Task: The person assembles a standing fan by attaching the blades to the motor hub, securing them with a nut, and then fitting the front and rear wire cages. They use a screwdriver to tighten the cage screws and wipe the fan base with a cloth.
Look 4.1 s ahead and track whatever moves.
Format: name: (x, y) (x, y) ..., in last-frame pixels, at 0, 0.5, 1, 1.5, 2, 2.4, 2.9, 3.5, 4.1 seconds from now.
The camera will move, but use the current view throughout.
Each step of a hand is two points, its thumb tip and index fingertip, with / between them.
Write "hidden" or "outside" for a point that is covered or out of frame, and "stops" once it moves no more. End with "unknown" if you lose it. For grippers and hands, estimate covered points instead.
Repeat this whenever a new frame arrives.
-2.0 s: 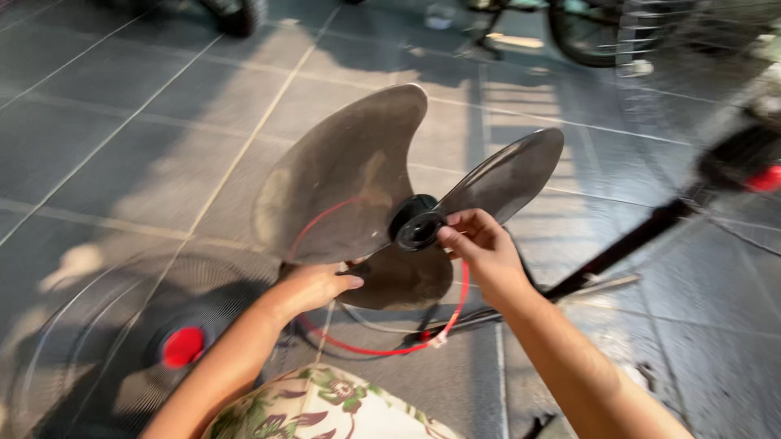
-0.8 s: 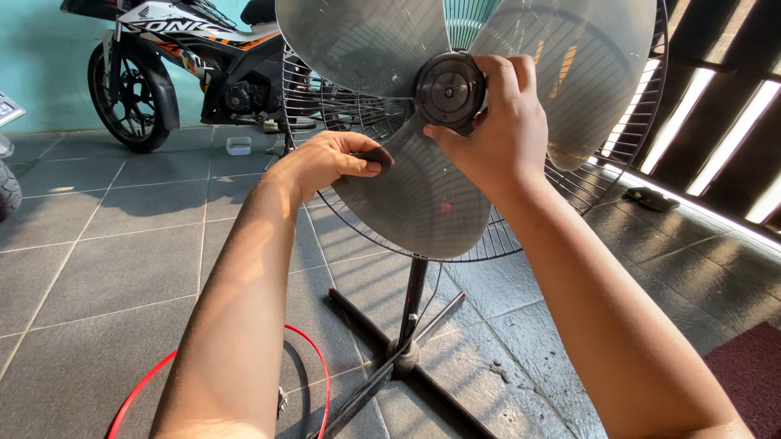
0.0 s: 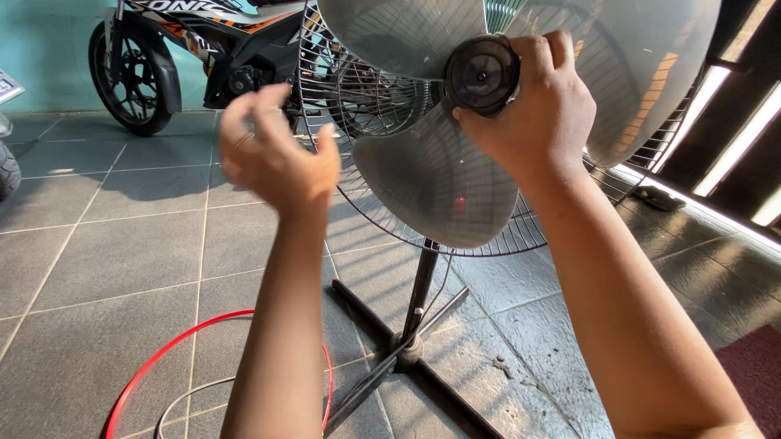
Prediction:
gray three-blade fan propeller: (481, 76) (495, 78) (501, 77) (507, 76) (498, 77) (498, 78) (498, 72) (505, 78) (662, 112)
left hand: (325, 130)/(284, 103) (352, 186)/(320, 129) (358, 184)/(322, 133) (359, 185)/(321, 138) (357, 193)/(321, 144) (359, 189)/(324, 149) (356, 181)/(327, 144) (352, 179)/(313, 139) (358, 182)/(321, 136)
right hand: (467, 113)/(509, 49) (480, 119)/(518, 38) (464, 101)/(535, 78) (457, 99)/(544, 43) (469, 116)/(511, 36) (464, 109)/(521, 51) (468, 102)/(520, 38) (475, 105)/(524, 39) (734, 103)/(721, 58)

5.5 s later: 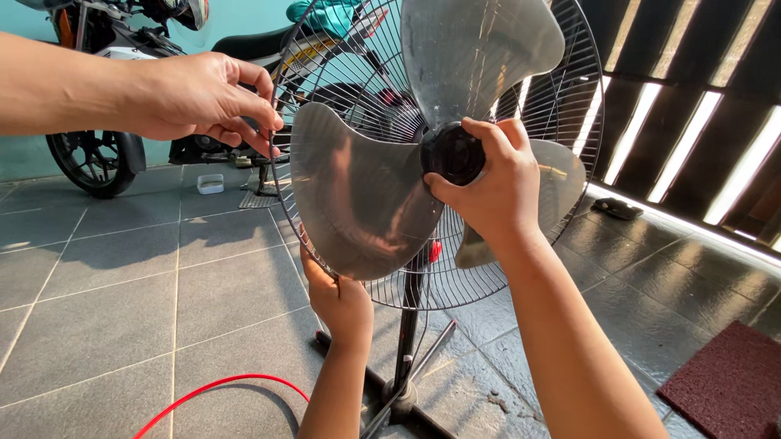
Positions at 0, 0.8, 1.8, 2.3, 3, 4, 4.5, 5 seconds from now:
gray three-blade fan propeller: (454, 154) (465, 155) (453, 151) (449, 156) (454, 154) (491, 160) stops
left hand: (337, 272)/(299, 224) (338, 256)/(300, 230) (343, 272)/(302, 240) (343, 263)/(301, 233) (343, 275)/(301, 240) (344, 264)/(293, 243) (364, 310)/(334, 283) outside
right hand: (434, 179)/(467, 123) (444, 177)/(477, 123) (422, 162)/(475, 153) (436, 191)/(466, 126) (425, 176)/(477, 135) (412, 418)/(415, 407) outside outside

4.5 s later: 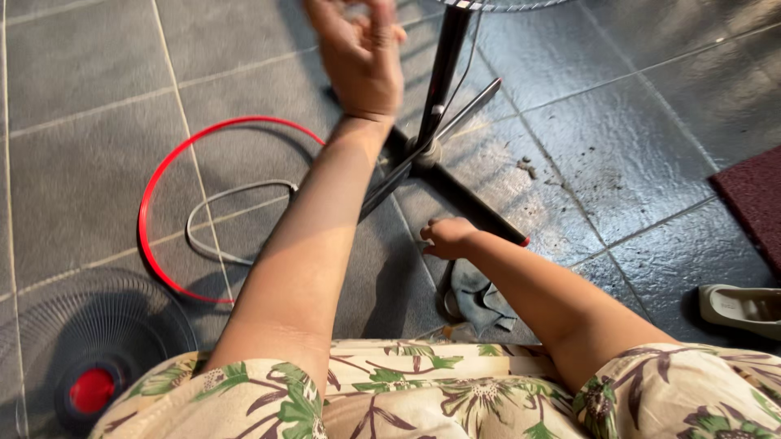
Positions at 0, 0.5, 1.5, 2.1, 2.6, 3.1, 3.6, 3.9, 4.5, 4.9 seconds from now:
left hand: (380, 13)/outside (448, 259)/(446, 255) (485, 152)/(468, 151) (467, 3)/outside outside outside (464, 1)/outside outside outside outside
right hand: (426, 254)/(425, 240) (460, 312)/(447, 291) (493, 230)/(487, 185) outside outside outside outside outside outside outside

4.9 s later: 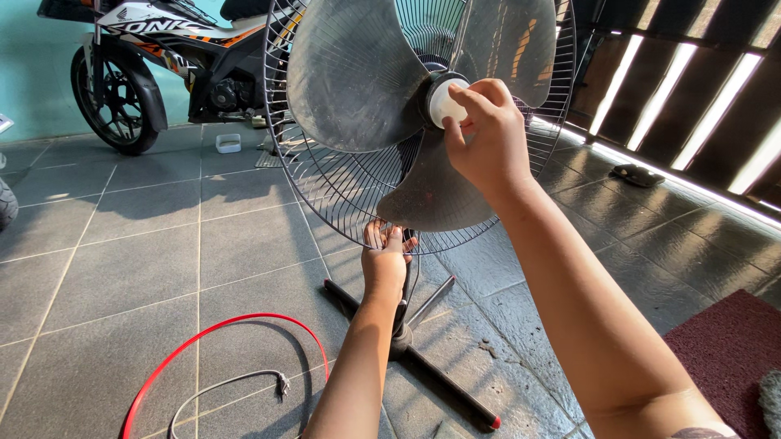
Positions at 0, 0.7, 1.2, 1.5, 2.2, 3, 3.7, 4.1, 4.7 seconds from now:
left hand: (397, 228)/(390, 219) (399, 229)/(391, 222) (397, 232)/(393, 220) (398, 232)/(385, 218) (398, 231)/(394, 221) (465, 209)/(432, 200) (454, 107)/(426, 94) (464, 106)/(428, 98) (450, 109)/(425, 103)
right hand: (450, 122)/(450, 87) (426, 91)/(475, 125) (434, 118)/(471, 102) (436, 123)/(471, 93) (439, 105)/(474, 98) (441, 81)/(476, 118) (438, 99)/(483, 92) (441, 97)/(473, 88) (449, 115)/(471, 93)

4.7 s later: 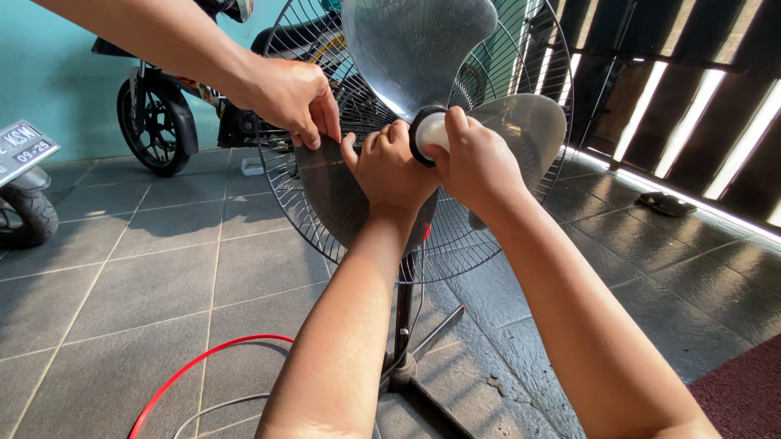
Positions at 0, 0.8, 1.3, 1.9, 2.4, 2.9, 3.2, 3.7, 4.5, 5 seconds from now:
white blade nut cap: (433, 133) (435, 130) hidden hidden hidden hidden hidden hidden hidden (449, 136)
left hand: (431, 142)/(406, 136) (419, 139)/(404, 135) (446, 149)/(407, 135) (455, 146)/(415, 136) (452, 145)/(418, 137) (446, 141)/(418, 138) (453, 146)/(419, 137) (454, 144)/(417, 135) (453, 149)/(416, 135) (457, 152)/(416, 120)
right hand: (429, 148)/(452, 127) (420, 140)/(463, 121) (446, 223)/(460, 224) (467, 295)/(472, 259) stops

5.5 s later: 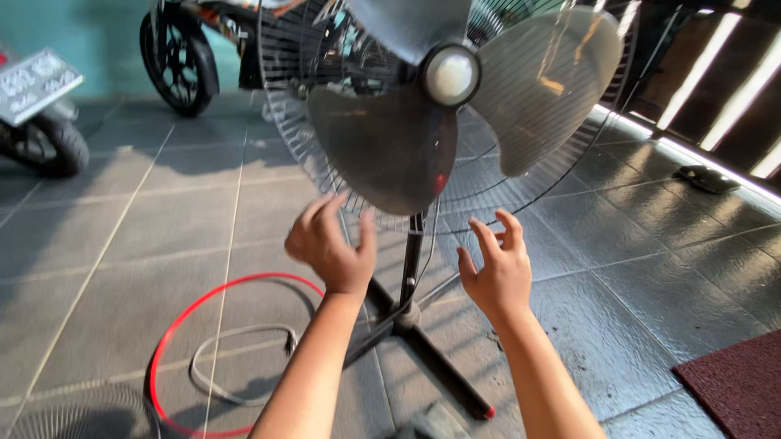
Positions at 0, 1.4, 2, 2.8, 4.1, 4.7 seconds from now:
red plastic cage rim ring: (244, 357) (144, 124) (121, 117) outside (450, 49) (448, 56)
left hand: (369, 215)/(340, 197) (209, 259)/(196, 260) (132, 339)/(110, 326) (303, 102)/(175, 68) (278, 85)/(271, 67) (282, 100)/(270, 81)
right hand: (460, 251)/(471, 222) (345, 289)/(347, 255) (316, 103)/(281, 106) (681, 57)/(672, 43) (601, 110)/(601, 102) (597, 120)/(599, 107)

